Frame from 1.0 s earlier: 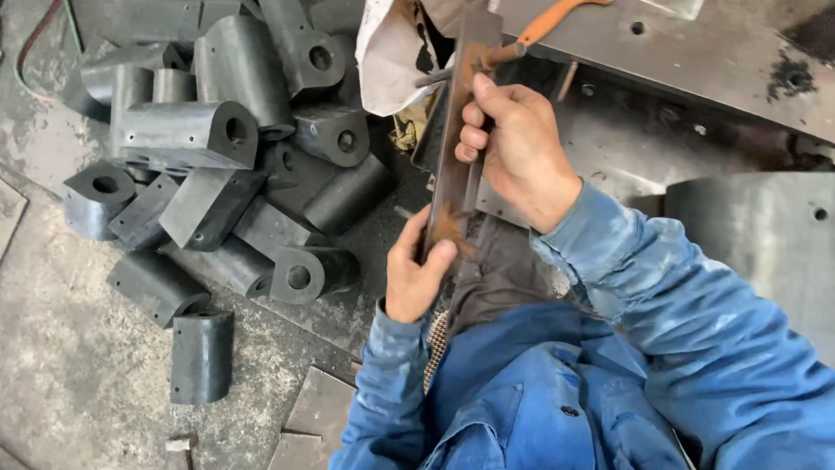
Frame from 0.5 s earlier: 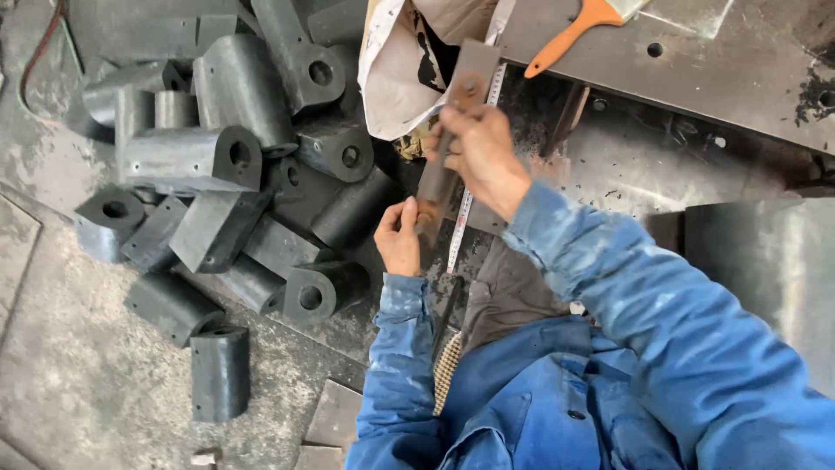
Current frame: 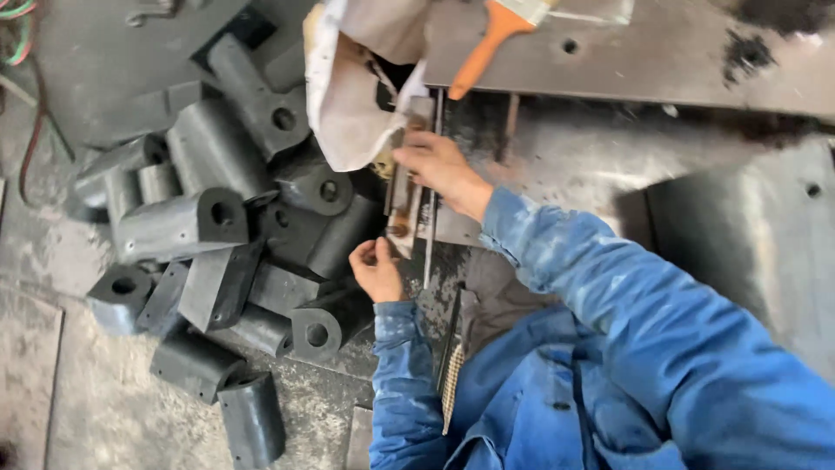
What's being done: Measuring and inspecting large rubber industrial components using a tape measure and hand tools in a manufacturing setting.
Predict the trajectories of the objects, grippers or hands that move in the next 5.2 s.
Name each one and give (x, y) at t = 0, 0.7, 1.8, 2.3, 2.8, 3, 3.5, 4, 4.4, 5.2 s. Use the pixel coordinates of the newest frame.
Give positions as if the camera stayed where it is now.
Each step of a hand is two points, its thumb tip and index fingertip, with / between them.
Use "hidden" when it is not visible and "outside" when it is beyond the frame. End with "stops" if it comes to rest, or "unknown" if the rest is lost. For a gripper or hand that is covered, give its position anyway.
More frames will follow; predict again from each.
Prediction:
rusty metal bar with two pins: (410, 176) (458, 173) stops
large black rubber fender block: (746, 248) outside outside (826, 330) (802, 317) (793, 321) (805, 321) (806, 331) (809, 331) outside
left hand: (384, 241)/(375, 243) (744, 226)/(734, 192) outside/(823, 299) outside (648, 124)/(637, 113) (677, 129)/(667, 107) (622, 121)/(586, 92) (620, 119)/(582, 123) (659, 142)/(637, 135) (756, 426)/(786, 301)
right hand: (403, 155)/(402, 146) outside outside outside outside outside outside outside outside outside

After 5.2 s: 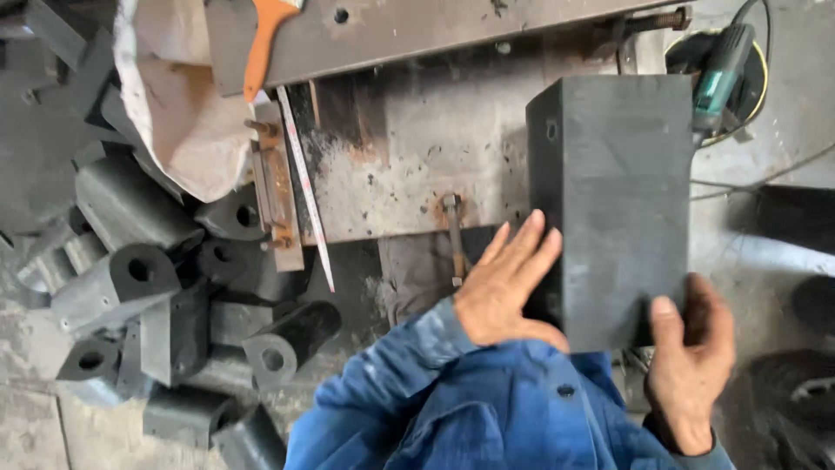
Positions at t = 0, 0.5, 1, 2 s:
large black rubber fender block: (611, 211) (530, 207) (547, 214) (551, 131)
left hand: (556, 362)/(549, 243) (500, 344)/(462, 296) (499, 341)/(489, 328) (437, 177)/(424, 152)
right hand: (657, 315)/(685, 291) (625, 144)/(639, 112) (665, 95)/(627, 106) (662, 118)/(696, 84)

